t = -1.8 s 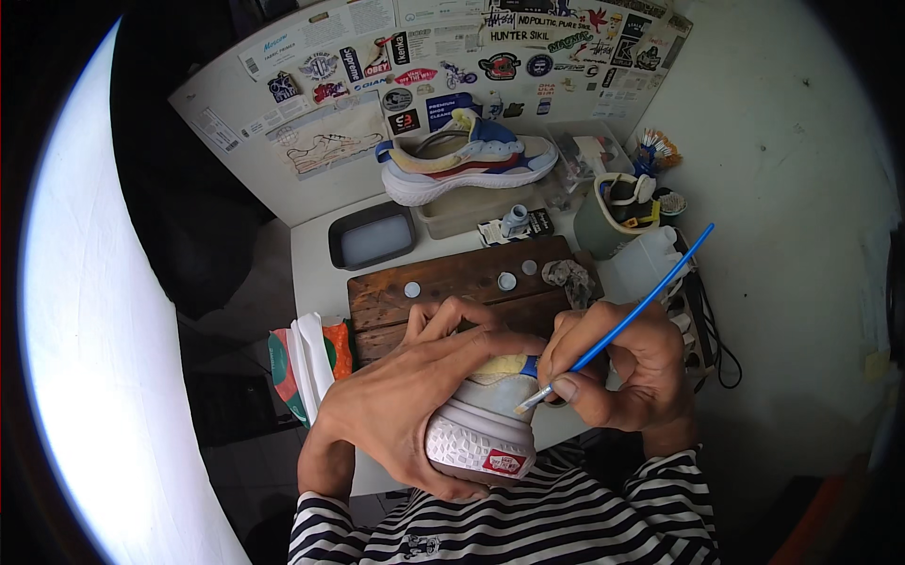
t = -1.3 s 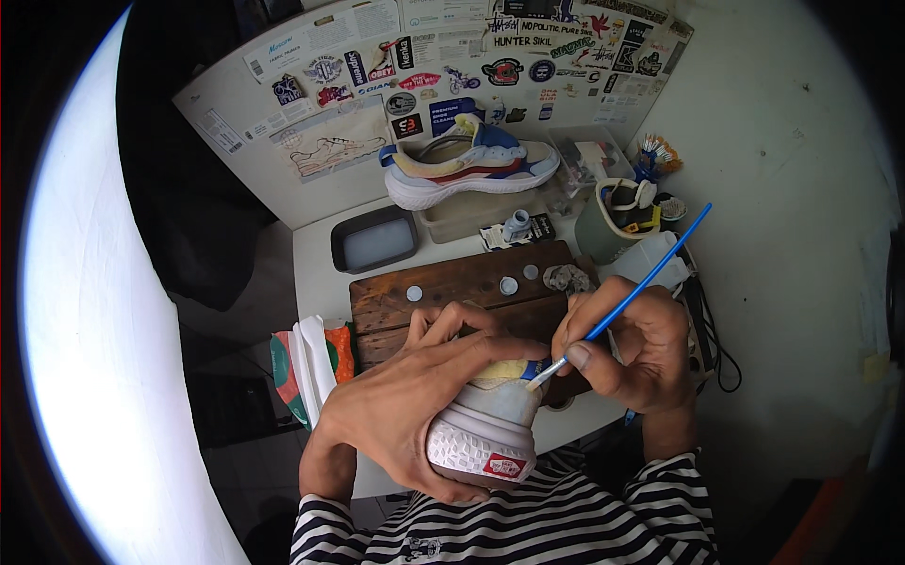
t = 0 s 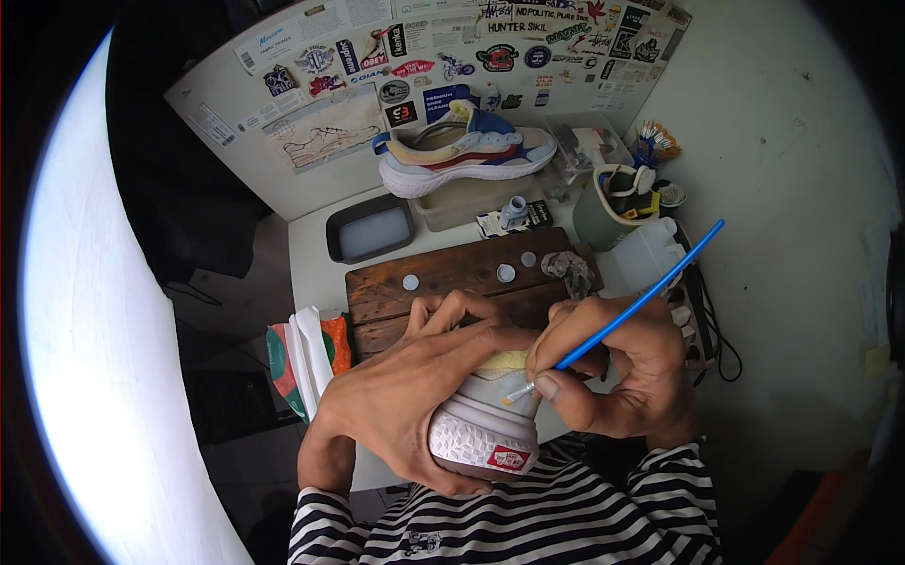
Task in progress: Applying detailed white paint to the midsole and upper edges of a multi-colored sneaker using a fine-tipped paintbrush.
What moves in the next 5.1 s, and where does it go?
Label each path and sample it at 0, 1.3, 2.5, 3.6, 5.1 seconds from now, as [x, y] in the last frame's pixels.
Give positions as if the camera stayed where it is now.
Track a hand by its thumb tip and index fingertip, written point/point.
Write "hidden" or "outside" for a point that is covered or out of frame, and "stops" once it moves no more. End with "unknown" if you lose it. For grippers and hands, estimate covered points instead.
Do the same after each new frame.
multi-colored sneaker with white sole: [485, 410] [486, 413] [483, 406] [482, 404] [449, 395]
blue fine-tipped paintbrush: [618, 321] [610, 331] [640, 326] [617, 335] [601, 281]
left hand: [477, 471]/[538, 344] [477, 476]/[537, 357] [469, 476]/[538, 345] [474, 477]/[535, 352] [502, 480]/[434, 357]
right hand: [544, 384]/[548, 365] [529, 395]/[533, 378] [576, 373]/[578, 364] [544, 385]/[552, 374] [575, 286]/[577, 274]

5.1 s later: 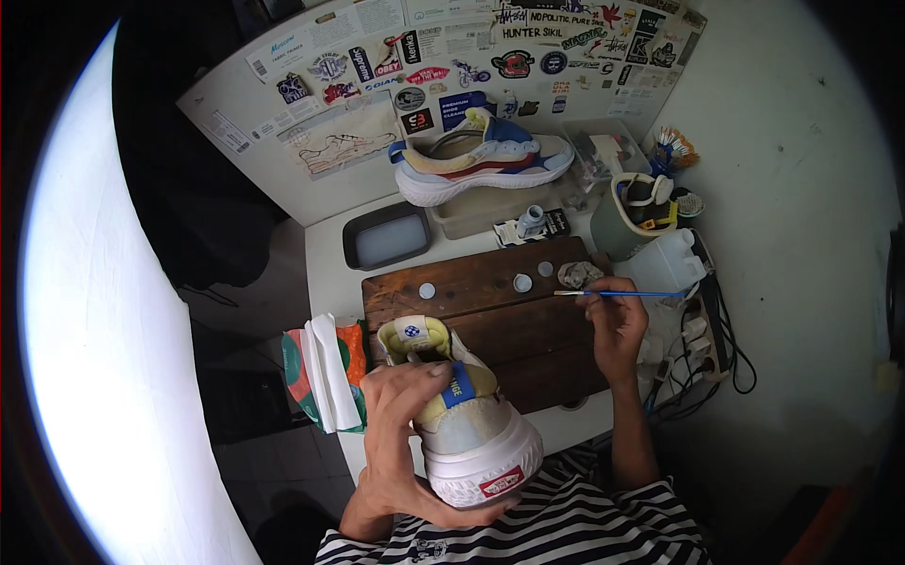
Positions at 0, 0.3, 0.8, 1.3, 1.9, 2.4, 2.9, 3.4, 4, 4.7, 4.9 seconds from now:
multi-colored sneaker with white sole: [462, 410] [459, 393] [459, 386] [479, 340] [496, 333] [501, 330] stops
blue fine-tipped paintbrush: [619, 294] [572, 302] [558, 301] [596, 299] [586, 451] [577, 454] [583, 453] [583, 450] [572, 449] [564, 450] [565, 449]
left hand: [511, 494]/[448, 373] [498, 482]/[407, 378] [503, 467]/[428, 383] [517, 423]/[461, 337] [536, 409]/[499, 313] [536, 413]/[511, 312] [542, 416]/[515, 312] stops
right hand: [594, 298]/[596, 286] [552, 301]/[555, 292] [538, 299]/[543, 292] [573, 298]/[578, 293] [551, 419]/[573, 417] [532, 421]/[558, 416] [525, 442]/[564, 414] [532, 432]/[566, 408] [531, 426]/[557, 414] [533, 422]/[546, 415] [529, 422]/[543, 415]

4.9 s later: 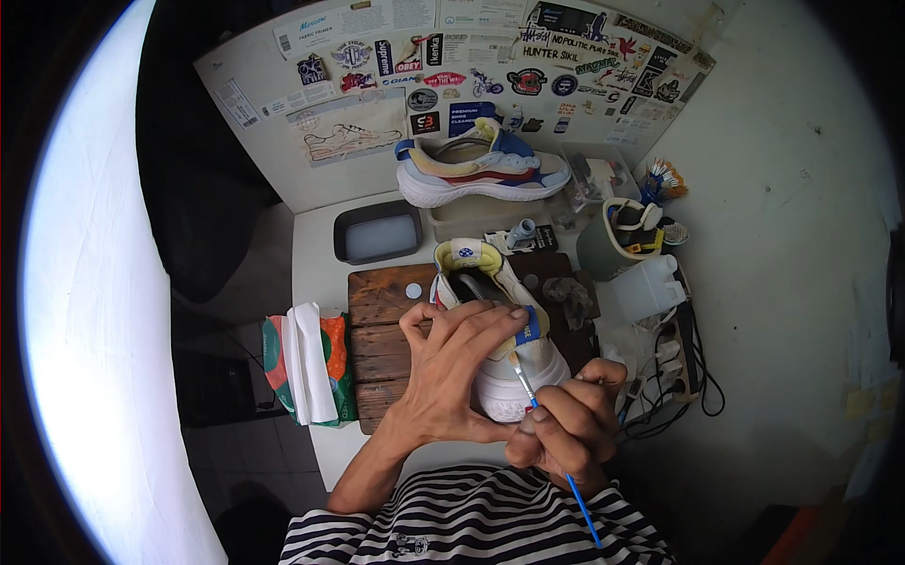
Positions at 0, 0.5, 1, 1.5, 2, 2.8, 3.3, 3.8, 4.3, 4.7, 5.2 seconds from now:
multi-colored sneaker with white sole: [499, 332] [499, 332] [498, 332] [497, 332] [501, 331] [505, 330] [505, 331] [502, 331] [496, 332] [458, 340] [461, 341]
blue fine-tipped paintbrush: [556, 448] [576, 443] [578, 444] [579, 440] [590, 449] [585, 451] [573, 444] [594, 444] [622, 430] [584, 313] [544, 311]
left hand: [530, 423]/[519, 314] [525, 416]/[516, 318] [523, 413]/[515, 317] [528, 418]/[514, 316] [535, 418]/[517, 314] [536, 417]/[521, 314] [536, 417]/[526, 314] [538, 415]/[520, 311] [528, 411]/[500, 314] [491, 414]/[402, 331] [493, 415]/[411, 335]
right hand: [521, 421]/[537, 414] [534, 423]/[563, 409] [529, 423]/[566, 405] [522, 417]/[564, 405] [542, 418]/[576, 413] [544, 430]/[570, 415] [540, 435]/[561, 413] [562, 430]/[584, 413] [594, 420]/[616, 401] [563, 309]/[568, 298] [521, 305]/[527, 302]

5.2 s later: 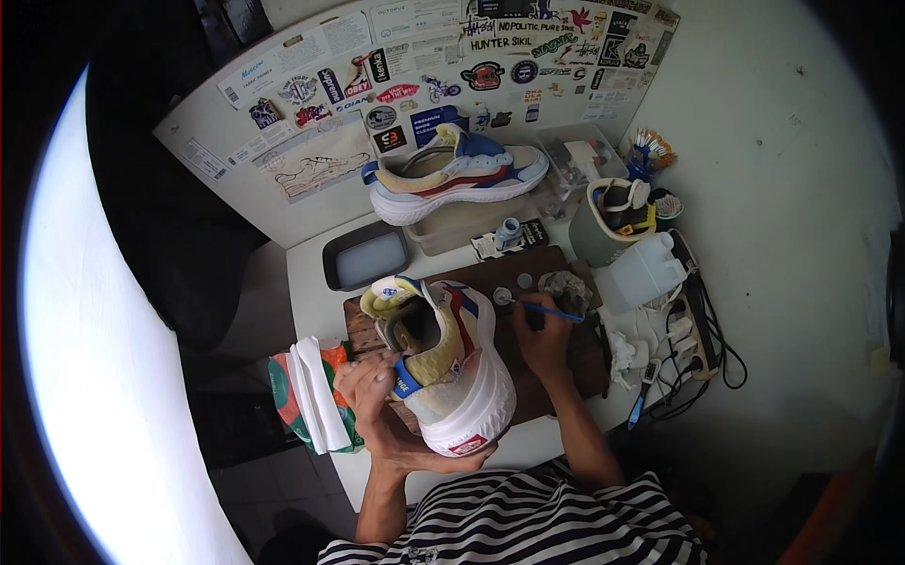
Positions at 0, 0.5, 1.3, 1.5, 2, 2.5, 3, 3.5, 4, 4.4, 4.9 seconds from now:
multi-colored sneaker with white sole: [444, 363] [456, 357] [475, 351] stops
blue fine-tipped paintbrush: [543, 308] [598, 318] [570, 455] [567, 453] [568, 453] [569, 451] [573, 453] [573, 456] [580, 459] [568, 453] [577, 463]
left hand: [491, 430]/[389, 366] [506, 426]/[412, 363] [533, 422]/[461, 347] [530, 423]/[460, 347] [530, 420]/[463, 347] [530, 421]/[461, 348] [535, 425]/[464, 348] [536, 424]/[466, 345] stops
right hand: [519, 306]/[524, 302] [570, 311]/[577, 304] [528, 427]/[547, 423] [526, 423]/[544, 419] [524, 421]/[541, 417] [522, 424]/[542, 415] [528, 428]/[547, 421] [532, 433]/[551, 422] [540, 436]/[555, 424] [535, 433]/[549, 422] [533, 438]/[547, 426]

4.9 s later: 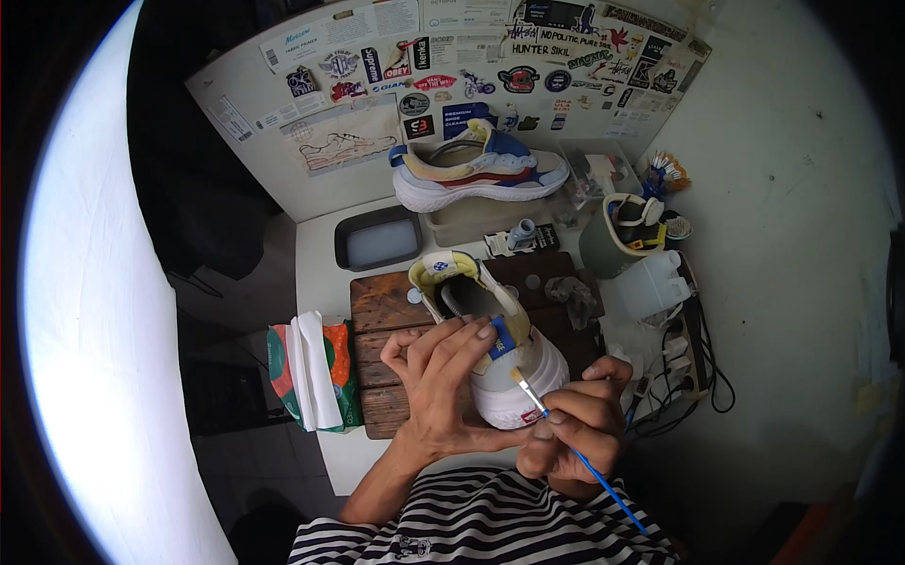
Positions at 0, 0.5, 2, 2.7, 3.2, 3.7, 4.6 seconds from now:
blue fine-tipped paintbrush: [580, 455] [581, 458] [633, 366] [579, 438] [582, 435] stops
left hand: [537, 419]/[488, 331] [537, 419]/[485, 331] [517, 421]/[450, 336] [527, 421]/[471, 336] stops
right hand: [538, 428]/[555, 415] [536, 432]/[558, 416] [606, 349]/[618, 338] [538, 428]/[555, 403] [540, 424]/[557, 404] [536, 425]/[554, 401] [539, 425]/[556, 397]

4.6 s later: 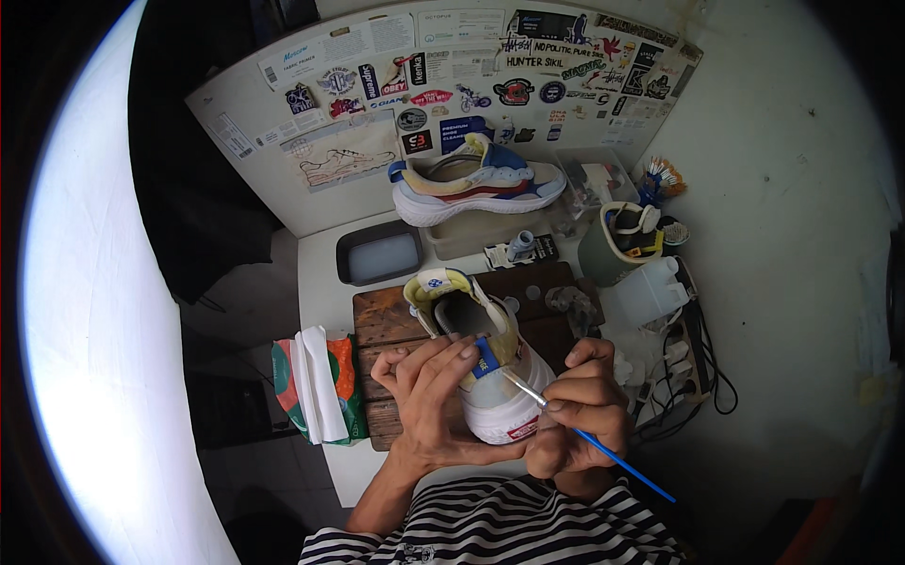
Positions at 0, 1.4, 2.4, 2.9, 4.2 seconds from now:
multi-colored sneaker with white sole: [484, 355] [488, 354] [455, 363] [464, 351] [465, 349]
blue fine-tipped paintbrush: [588, 438] [587, 452] [550, 312] [624, 360] [569, 446]
left hand: [531, 430]/[473, 350] [531, 431]/[479, 350] [472, 403]/[398, 359] [509, 425]/[437, 340] [515, 427]/[461, 331]
right hand: [543, 433]/[559, 406] [550, 440]/[559, 423] [526, 313]/[531, 308] [592, 347]/[601, 335] [526, 429]/[532, 411]

